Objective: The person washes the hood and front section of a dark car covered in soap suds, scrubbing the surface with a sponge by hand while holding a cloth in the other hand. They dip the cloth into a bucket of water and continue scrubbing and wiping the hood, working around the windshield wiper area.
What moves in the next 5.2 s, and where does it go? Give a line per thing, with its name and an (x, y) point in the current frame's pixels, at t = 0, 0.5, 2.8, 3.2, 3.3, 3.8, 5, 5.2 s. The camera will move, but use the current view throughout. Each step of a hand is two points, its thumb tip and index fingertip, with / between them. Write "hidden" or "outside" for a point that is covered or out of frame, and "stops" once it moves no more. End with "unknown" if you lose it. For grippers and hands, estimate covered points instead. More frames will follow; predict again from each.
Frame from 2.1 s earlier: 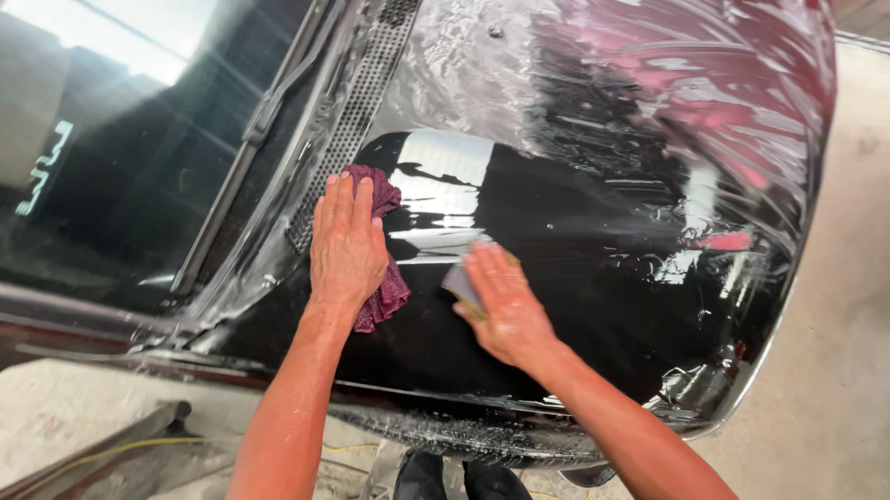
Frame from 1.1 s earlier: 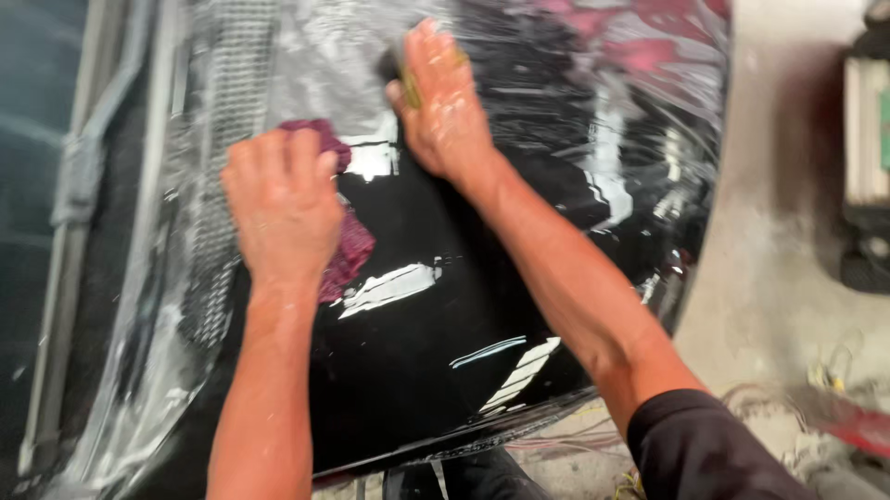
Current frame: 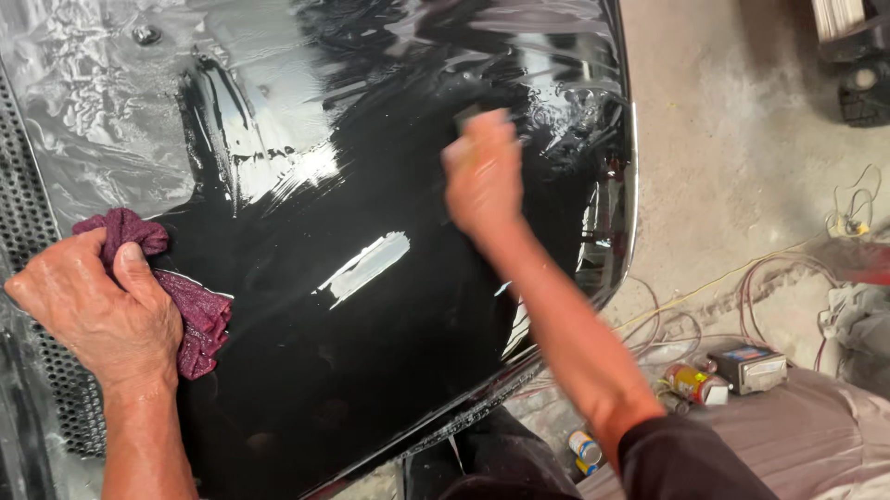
purple cloth: (160, 285) (157, 287) hidden (163, 303) (214, 282) (343, 185) (346, 177) (347, 178)
gray and yellow sanding sponge: (483, 132) (494, 141) (582, 172) (548, 169) (495, 224) (467, 223) (201, 396) (138, 227)
right hand: (445, 163)/(450, 144) (468, 159)/(481, 123) (576, 174)/(591, 149) (536, 188)/(552, 159) (487, 243)/(495, 205) (464, 234)/(448, 213) (321, 266)/(320, 194) (318, 255)/(322, 194)

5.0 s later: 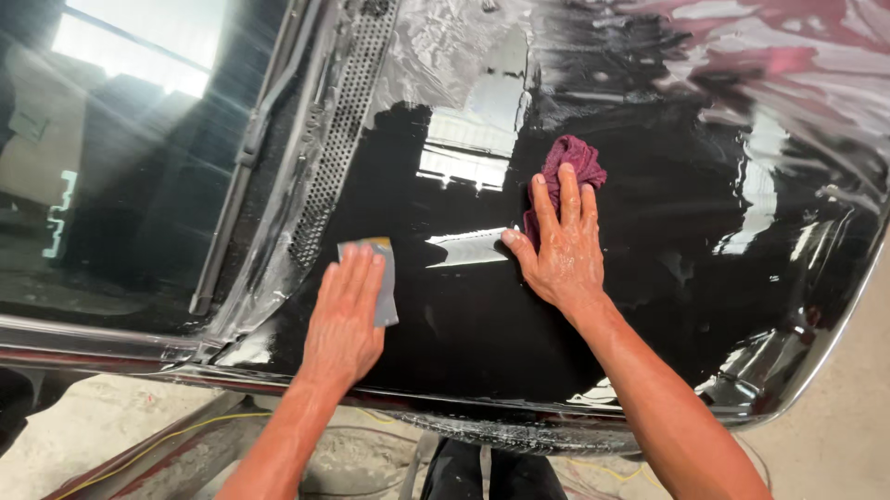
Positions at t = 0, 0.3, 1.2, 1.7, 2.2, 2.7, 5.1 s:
purple cloth: (567, 174) (567, 175) (378, 141) (566, 163) (572, 164) (573, 170) (583, 120)
gray and yellow sanding sponge: (370, 281) (401, 142) (394, 156) (389, 164) (379, 178) (380, 170) outside
left hand: (373, 311)/(375, 251) (401, 184)/(402, 133) (413, 213)/(408, 165) (386, 193)/(389, 140) (372, 195)/(382, 148) (368, 179)/(385, 129) outside
right hand: (504, 234)/(537, 178) (505, 225)/(538, 179) (380, 160)/(397, 134) (555, 150)/(584, 127) (554, 153)/(586, 130) (554, 158)/(588, 131) (566, 116)/(606, 78)

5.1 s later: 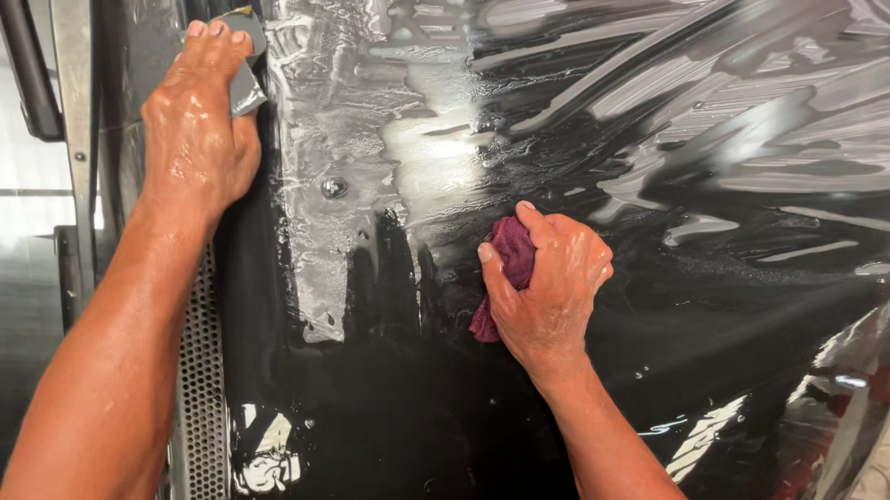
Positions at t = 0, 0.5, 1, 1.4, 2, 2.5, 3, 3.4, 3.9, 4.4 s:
purple cloth: (509, 261) (512, 259) (518, 257) (514, 257) (517, 252) (521, 245) (516, 243) (515, 242) (513, 241) (509, 229)
gray and yellow sanding sponge: (238, 62) (262, 166) (254, 143) (247, 125) (254, 256) (303, 385) (337, 358) (355, 356) (378, 353) (374, 364)
left hand: (235, 76)/(239, 28) (250, 205)/(258, 128) unknown
right hand: (487, 249)/(523, 206) (489, 248)/(525, 204) (492, 244)/(528, 204) (490, 246)/(528, 204) (491, 242)/(527, 206) (495, 239)/(529, 202) (492, 239)/(525, 199) (490, 237)/(523, 198) stops

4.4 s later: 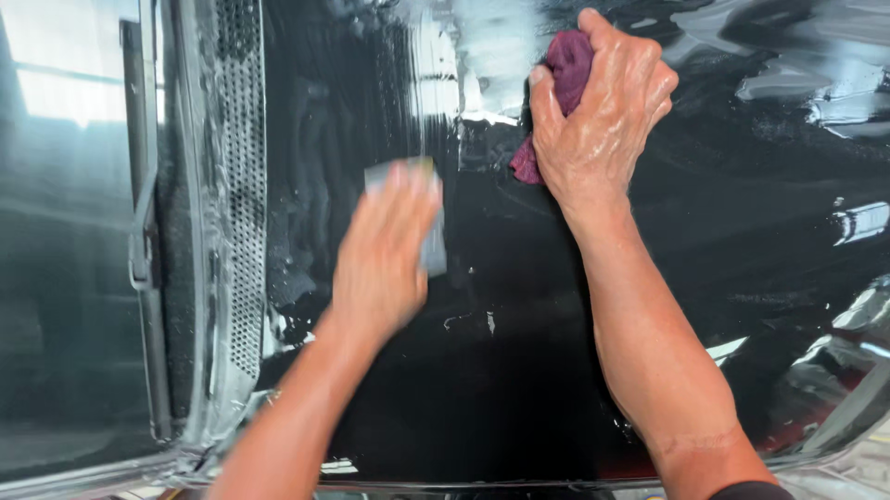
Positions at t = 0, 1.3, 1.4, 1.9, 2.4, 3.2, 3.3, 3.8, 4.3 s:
purple cloth: (565, 81) (538, 210) (538, 207) (557, 192) (563, 180) (555, 196) (546, 200) (608, 232) (631, 240)
gray and yellow sanding sponge: (410, 215) (324, 234) (302, 357) (285, 406) (303, 430) (341, 346) (334, 392) (365, 260) (359, 82)
left hand: (407, 245)/(435, 176) (326, 277)/(318, 226) (310, 351)/(298, 304) (319, 415)/(289, 379) (307, 439)/(262, 406) (355, 386)/(333, 344) (345, 401)/(329, 351) (363, 276)/(379, 221) (345, 113)/(374, 36)
right hand: (544, 85)/(585, 26) (524, 217)/(542, 169) (526, 213)/(544, 167) (554, 211)/(563, 163) (564, 204)/(572, 156) (542, 209)/(559, 153) (532, 209)/(557, 154) (585, 232)/(615, 177) (615, 238)/(651, 191)

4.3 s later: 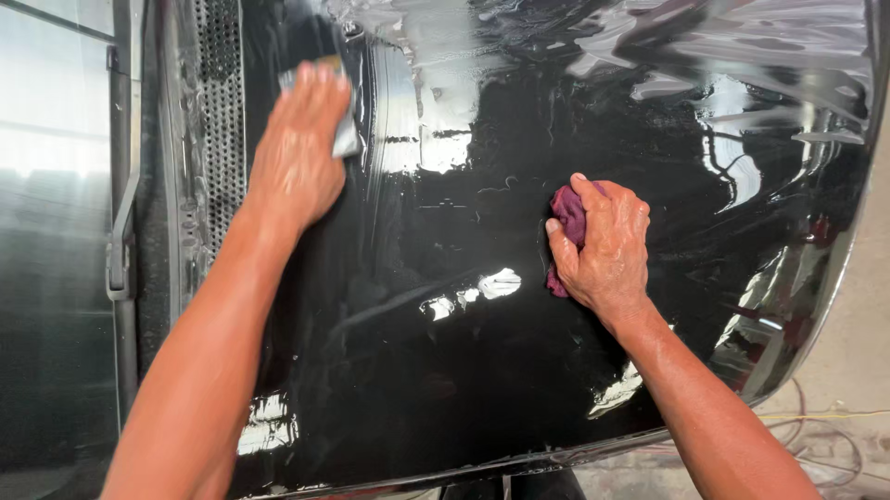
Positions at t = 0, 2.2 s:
gray and yellow sanding sponge: (325, 108) (299, 37)
left hand: (313, 136)/(337, 70) (284, 65)/(314, 23)

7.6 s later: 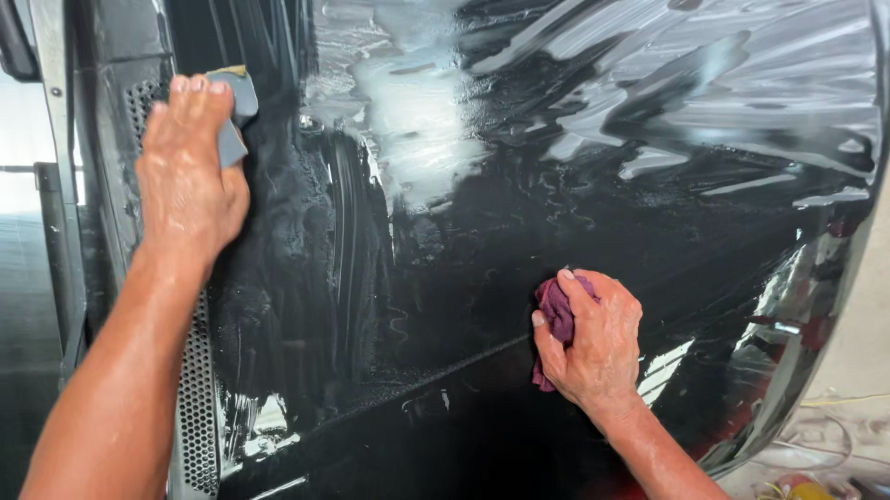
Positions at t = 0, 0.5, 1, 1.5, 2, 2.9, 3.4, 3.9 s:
purple cloth: (558, 315) (557, 310) (543, 293) (394, 431) (407, 402) (259, 206) hidden hidden
gray and yellow sanding sponge: (227, 114) (249, 91) (305, 353) (361, 456) (548, 406) (576, 258) (492, 249) (405, 70)
left hand: (205, 127)/(210, 68) (237, 136)/(240, 91) (319, 368)/(310, 320) (362, 471)/(359, 424) (466, 418)/(409, 364) (239, 189)/(208, 176) unknown
right hand: (541, 312)/(563, 272) (542, 305)/(564, 266) (511, 301)/(545, 258) (404, 485)/(393, 429) (559, 424)/(540, 376) (568, 260)/(556, 233) (477, 295)/(456, 249) (420, 139)/(374, 94)

